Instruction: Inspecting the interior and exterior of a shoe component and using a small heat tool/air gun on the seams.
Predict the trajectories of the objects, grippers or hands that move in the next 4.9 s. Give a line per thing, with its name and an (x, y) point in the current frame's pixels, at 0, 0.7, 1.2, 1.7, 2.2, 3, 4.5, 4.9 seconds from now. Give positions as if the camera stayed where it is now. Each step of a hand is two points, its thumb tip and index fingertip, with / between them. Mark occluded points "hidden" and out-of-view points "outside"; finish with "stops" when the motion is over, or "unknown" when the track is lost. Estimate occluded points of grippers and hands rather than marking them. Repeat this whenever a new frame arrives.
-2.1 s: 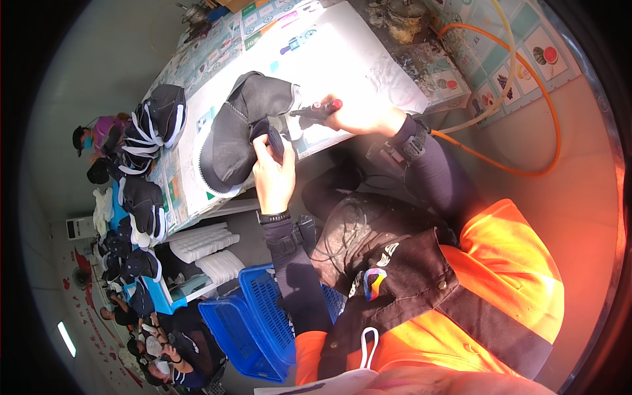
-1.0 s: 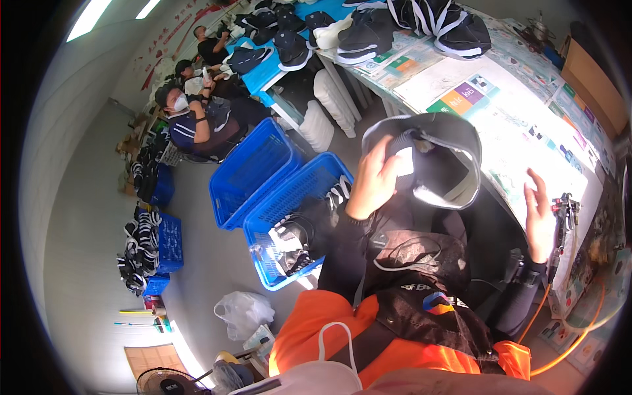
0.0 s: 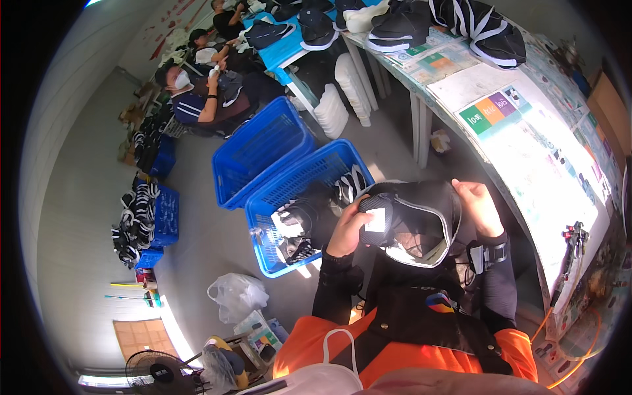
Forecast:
black shoe upper with white label: (413, 219) (378, 193) (379, 194) (380, 190) (355, 194) (359, 196) (383, 194) (378, 198)
left hand: (367, 210)/(374, 194) (333, 200)/(337, 195) (334, 203)/(338, 196) (330, 204)/(336, 199) (318, 206)/(323, 202) (323, 207)/(326, 203) (341, 196)/(347, 191) (343, 196)/(352, 199)
right hand: (453, 181)/(453, 196) (462, 200)/(478, 150) (427, 191)/(432, 173) (432, 190)/(429, 166) (497, 218)/(513, 234) (451, 270)/(446, 276) (478, 245)/(487, 251) (480, 249)/(474, 258)

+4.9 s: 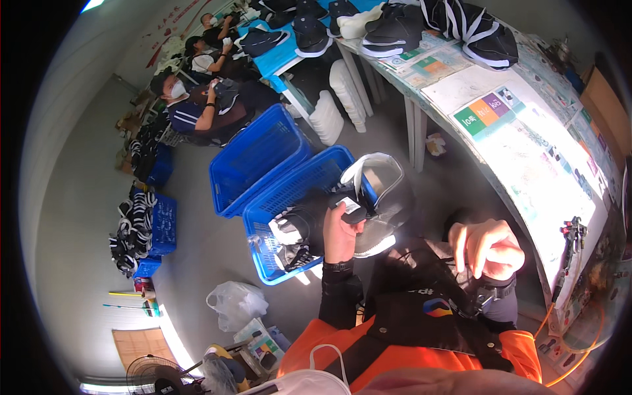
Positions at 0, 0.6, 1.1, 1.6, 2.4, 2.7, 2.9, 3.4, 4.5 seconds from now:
black shoe upper with white label: (375, 202) (385, 198) (387, 199) (383, 197) (388, 185) (378, 173) (377, 186) (391, 187) (535, 147)
left hand: (340, 201)/(349, 204) (353, 198)/(359, 193) (354, 199)/(360, 194) (352, 198)/(359, 194) (347, 197)/(354, 192) (343, 204)/(350, 199) (342, 202)/(349, 196) (344, 177)/(356, 183) (536, 110)/(533, 122)
right hand: (479, 247)/(472, 257) (463, 231)/(457, 232) (460, 234)/(464, 229) (461, 236)/(466, 231) (396, 258)/(359, 197) (393, 231)/(391, 230) (412, 276)/(433, 270) (495, 213)/(501, 209) (562, 244)/(567, 227)

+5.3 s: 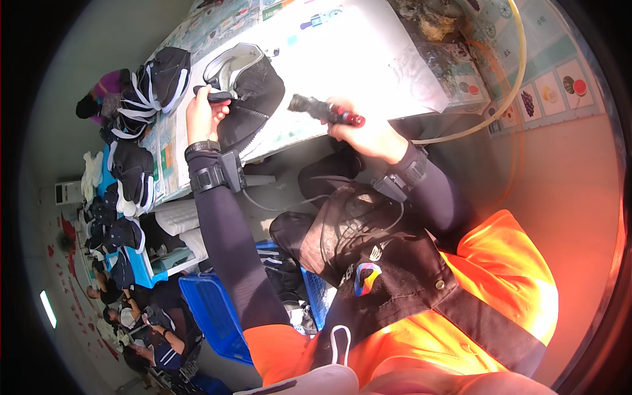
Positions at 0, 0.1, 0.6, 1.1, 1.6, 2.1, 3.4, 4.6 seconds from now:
black shoe upper with white label: (247, 91) (247, 91) (245, 91) (245, 93) (246, 81) (248, 83) (240, 76) (248, 89)
black and red air gun: (326, 111) (325, 114) (320, 113) (327, 116) (340, 125) (345, 126) (355, 109) (330, 95)
left hand: (207, 83)/(220, 90) (207, 83)/(220, 91) (207, 83)/(220, 92) (207, 85)/(219, 92) (206, 61)/(207, 63) (218, 65)/(217, 63) (195, 62)/(194, 55) (214, 71)/(220, 58)
right hand: (335, 126)/(327, 117) (336, 125)/(329, 114) (329, 125)/(322, 109) (339, 129)/(332, 114) (346, 136)/(340, 121) (348, 140)/(342, 130) (356, 125)/(351, 106) (339, 106)/(328, 85)

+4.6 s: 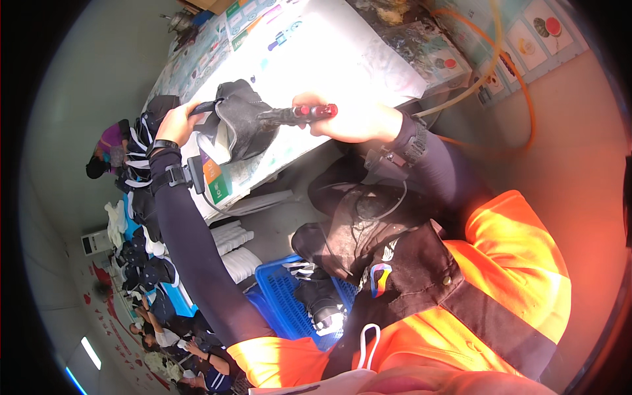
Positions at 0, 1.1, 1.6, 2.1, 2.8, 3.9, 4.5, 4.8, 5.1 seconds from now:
black shoe upper with white label: (237, 120) (239, 121) (241, 120) (241, 120) (242, 119) (231, 301) (331, 300) (160, 349) hidden
black and red air gun: (299, 115) (331, 122) (322, 134) (317, 149) (313, 156) (333, 90) stops
left hand: (201, 112)/(203, 99) (201, 112)/(202, 100) (202, 111)/(203, 101) (204, 111)/(205, 100) (207, 113)/(206, 103) (233, 335)/(235, 326) (317, 318)/(321, 312) (170, 367)/(168, 362) outside
right hand: (314, 121)/(299, 103) (343, 130)/(333, 120) (340, 147)/(332, 139) (338, 158)/(330, 149) (334, 161)/(320, 146) (292, 134)/(274, 127) (305, 171)/(293, 166) (302, 176)/(289, 171) (305, 193)/(293, 188)

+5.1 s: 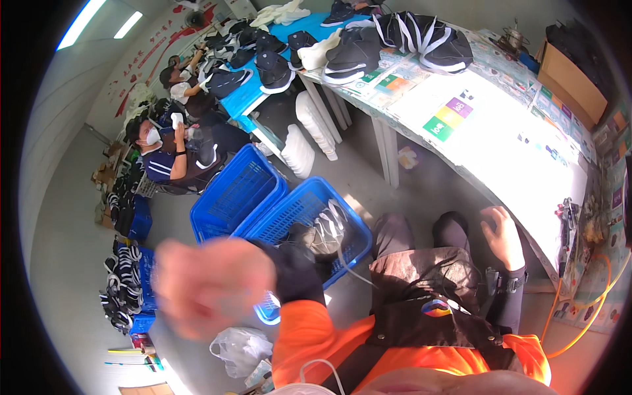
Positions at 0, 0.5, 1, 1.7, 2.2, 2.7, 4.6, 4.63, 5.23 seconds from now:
left hand: (180, 275)/(155, 269) (306, 243)/(294, 234) (316, 241)/(308, 232) (329, 254)/(321, 253) (349, 243)/(340, 234) (366, 245)/(358, 241) (226, 83)/(242, 73) (230, 83)/(247, 75) (248, 63)/(257, 67)
right hand: (486, 222)/(486, 210) (443, 267)/(432, 255) (417, 302)/(409, 300) (452, 211)/(459, 208) (428, 261)/(439, 180) (439, 233)/(435, 217) (281, 27)/(262, 35) (280, 28)/(263, 36) (251, 26)/(240, 36)

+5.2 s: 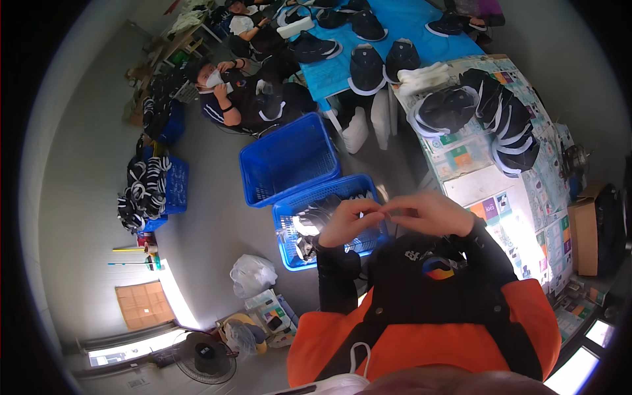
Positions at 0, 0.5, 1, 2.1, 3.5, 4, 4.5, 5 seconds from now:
black shoe upper with white trim: (366, 69) (366, 69) (366, 69) (366, 69) (355, 43) (334, 50) (336, 18) (336, 18)
black shoe upper with white trim: (402, 59) (402, 59) (402, 59) (402, 59) (402, 59) (402, 59) (402, 54) (363, 65)
left hand: (382, 214)/(385, 214) (379, 212)/(383, 207) (353, 218)/(343, 189) (377, 154)/(376, 144) (348, 61)/(347, 55) (322, 67)/(318, 60) (403, 47)/(403, 46) (359, 57)/(359, 50)
right hand: (398, 219)/(388, 209) (400, 207)/(391, 203) (382, 197)/(355, 177) (460, 149)/(443, 142) (431, 13)/(403, 10) (408, 53)/(398, 53) (427, 60)/(419, 60) (425, 61)/(419, 61)

